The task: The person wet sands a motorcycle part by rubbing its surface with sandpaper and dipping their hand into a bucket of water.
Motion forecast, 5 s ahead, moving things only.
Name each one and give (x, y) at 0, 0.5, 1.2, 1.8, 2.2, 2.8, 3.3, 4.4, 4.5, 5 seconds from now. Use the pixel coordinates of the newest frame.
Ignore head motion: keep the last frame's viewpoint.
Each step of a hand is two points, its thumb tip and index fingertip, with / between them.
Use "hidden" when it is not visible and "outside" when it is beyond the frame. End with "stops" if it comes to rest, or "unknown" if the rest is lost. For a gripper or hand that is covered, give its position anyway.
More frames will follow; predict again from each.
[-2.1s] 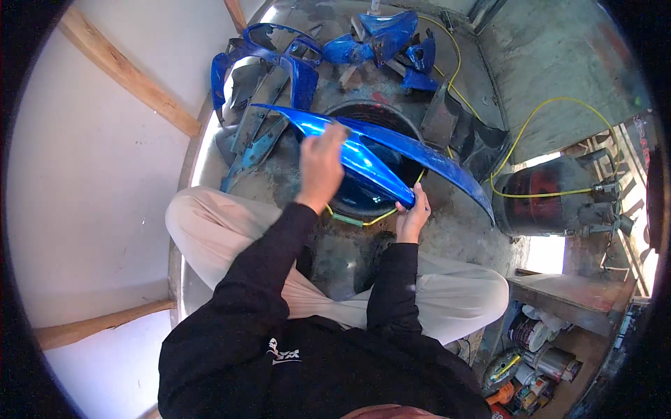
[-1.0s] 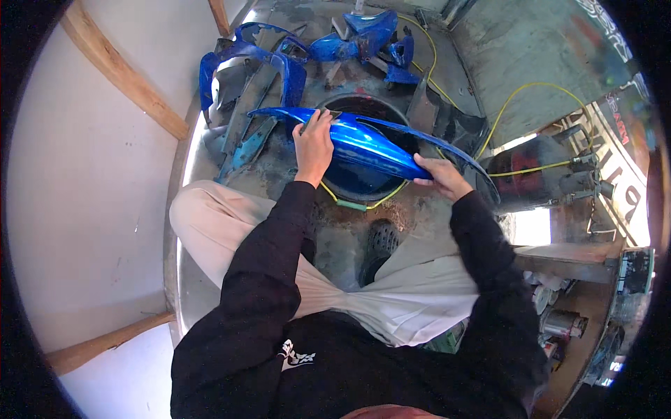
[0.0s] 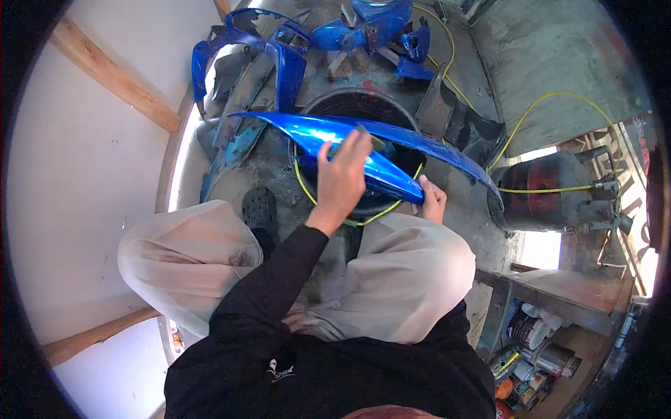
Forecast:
long glossy blue motorcycle fairing: (369, 155) (359, 154) (368, 155) (365, 158) (361, 156) (365, 158) (369, 158) (368, 155) (367, 155) (360, 144)
dark sandpaper piece: (367, 139) (304, 116) (335, 123) (361, 141) (327, 121) (358, 138) (358, 139) (346, 133) (324, 118) (376, 156)
left hand: (348, 149)/(355, 130) (321, 138)/(323, 117) (338, 145)/(341, 130) (343, 151)/(349, 132) (335, 145)/(339, 127) (344, 151)/(349, 134) (341, 149)/(347, 131) (341, 151)/(347, 133) (336, 145)/(340, 127) (358, 160)/(366, 144)
right hand: (424, 175)/(416, 190) (421, 177)/(414, 193) (425, 175)/(412, 186) (408, 185)/(415, 192) (404, 184)/(411, 187) (409, 178)/(411, 202) (423, 164)/(412, 197) stops

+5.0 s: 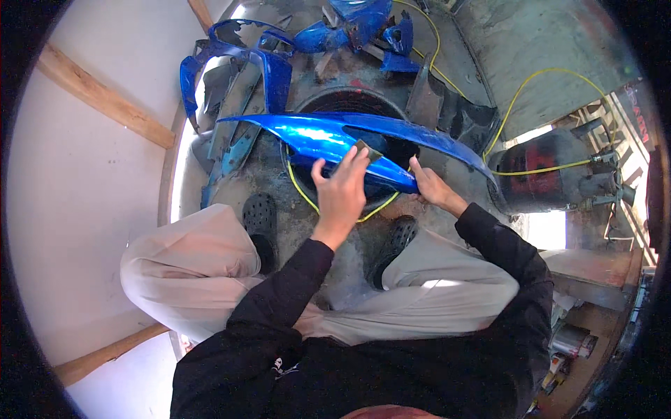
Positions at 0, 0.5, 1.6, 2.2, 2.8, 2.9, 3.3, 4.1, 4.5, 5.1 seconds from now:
long glossy blue motorcycle fairing: (351, 141) (361, 152) (351, 144) stops
dark sandpaper piece: (367, 152) (349, 139) (312, 163) (298, 142) (283, 130) (287, 137) (295, 132) (303, 137) (298, 133) (337, 136)
left hand: (349, 157)/(357, 140) (345, 159)/(350, 140) (284, 155)/(312, 149) (271, 143)/(293, 128) (264, 145)/(286, 130) (267, 147)/(288, 135) (268, 138)/(292, 120) (274, 143)/(294, 121) (277, 151)/(299, 133) (323, 148)/(329, 133)

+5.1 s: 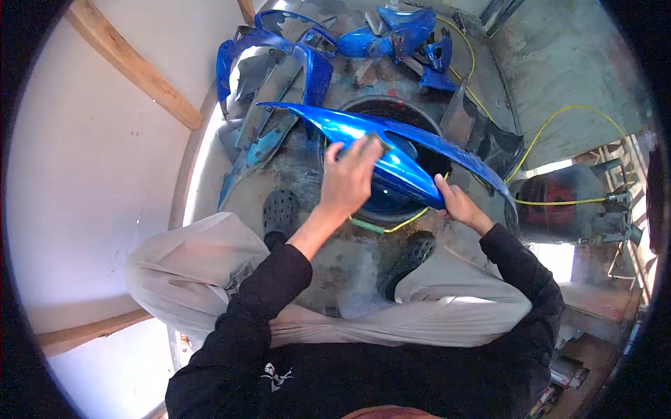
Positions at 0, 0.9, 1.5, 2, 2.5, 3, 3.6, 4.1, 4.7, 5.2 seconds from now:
dark sandpaper piece: (377, 144) (318, 120) (407, 161) (418, 168) (364, 128) (343, 122) (422, 177) (418, 171) (377, 134) (358, 120)
left hand: (362, 153)/(370, 140) (335, 144)/(339, 124) (389, 174)/(402, 159) (395, 176)/(407, 158) (368, 154)/(378, 137) (354, 145)/(360, 128) (394, 177)/(408, 163) (390, 172)/(405, 158) (364, 154)/(375, 137) (360, 149)/(367, 130)

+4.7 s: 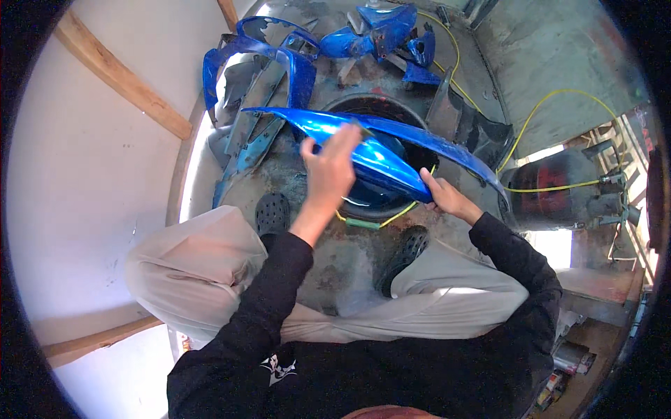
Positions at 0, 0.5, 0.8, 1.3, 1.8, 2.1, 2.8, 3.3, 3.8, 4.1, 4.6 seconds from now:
dark sandpaper piece: (361, 131) (342, 119) (358, 132) (331, 121) (384, 141) (291, 106) (401, 160) (320, 113) (369, 132) (428, 167) (441, 190)
left hand: (349, 151)/(359, 135) (345, 147)/(351, 128) (354, 160)/(361, 141) (338, 141)/(342, 123) (355, 150)/(363, 133) (304, 124)/(308, 106) (378, 169)/(387, 154) (312, 124)/(316, 112) (359, 152)/(369, 136) (404, 179)/(415, 165) (409, 183)/(425, 175)
right hand: (424, 167)/(428, 200) (424, 166)/(427, 201) (423, 166)/(428, 201) (423, 167)/(430, 200) (423, 167)/(429, 199) (424, 168)/(428, 199) (422, 168)/(429, 201) (429, 190)/(433, 200) (426, 190)/(429, 193) (428, 187)/(430, 189) (437, 190)/(435, 197)

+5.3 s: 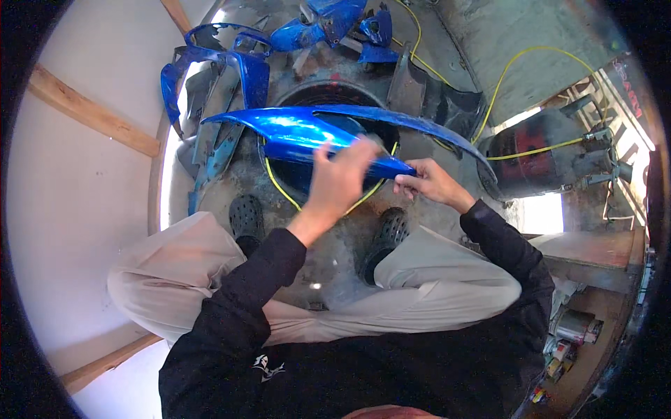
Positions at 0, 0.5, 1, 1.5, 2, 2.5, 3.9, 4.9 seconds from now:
long glossy blue motorcycle fairing: (338, 137) (336, 140) (321, 101) (323, 136) (322, 148) (322, 148) (307, 145) (303, 143)
dark sandpaper piece: (373, 145) (266, 114) (217, 110) (295, 111) (375, 161) (255, 119) (341, 164) (334, 161)
left hand: (357, 162)/(368, 149) (264, 120)/(266, 109) (211, 118)/(211, 112) (299, 130)/(300, 110) (344, 164)/(354, 147) (245, 130)/(245, 124) (311, 165)/(322, 149) (306, 169)/(315, 154)
right hand: (398, 175)/(398, 183) (390, 175)/(390, 178) (381, 154)/(385, 157) (363, 169)/(367, 174) (370, 176)/(373, 179) (370, 174)/(375, 180) (350, 189)/(359, 201) (346, 193)/(356, 207)

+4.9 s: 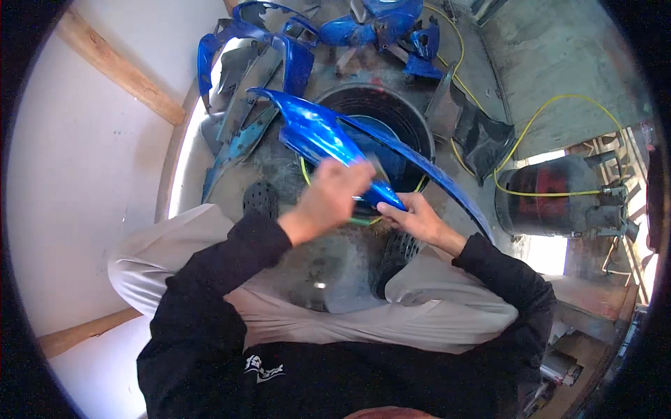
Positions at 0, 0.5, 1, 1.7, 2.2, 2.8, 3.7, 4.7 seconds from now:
long glossy blue motorcycle fairing: (344, 145) (346, 148) (345, 149) (376, 122) (382, 109) (381, 106) (372, 128) (340, 135)
dark sandpaper piece: (373, 170) (295, 99) (306, 121) hidden hidden hidden hidden (360, 151)
left hand: (343, 172)/(355, 158) (288, 103)/(291, 97) (305, 120)/(303, 106) (345, 162)/(348, 159) (349, 157)/(348, 153) (346, 147)/(345, 147) (333, 178)/(353, 170) (354, 169)/(362, 158)
right hand: (379, 204)/(384, 218) (382, 198)/(389, 214) (382, 198)/(389, 212) (421, 133)/(408, 151) (435, 109)/(422, 132) (437, 107)/(424, 130) (420, 139)/(411, 162) (373, 207)/(381, 221)

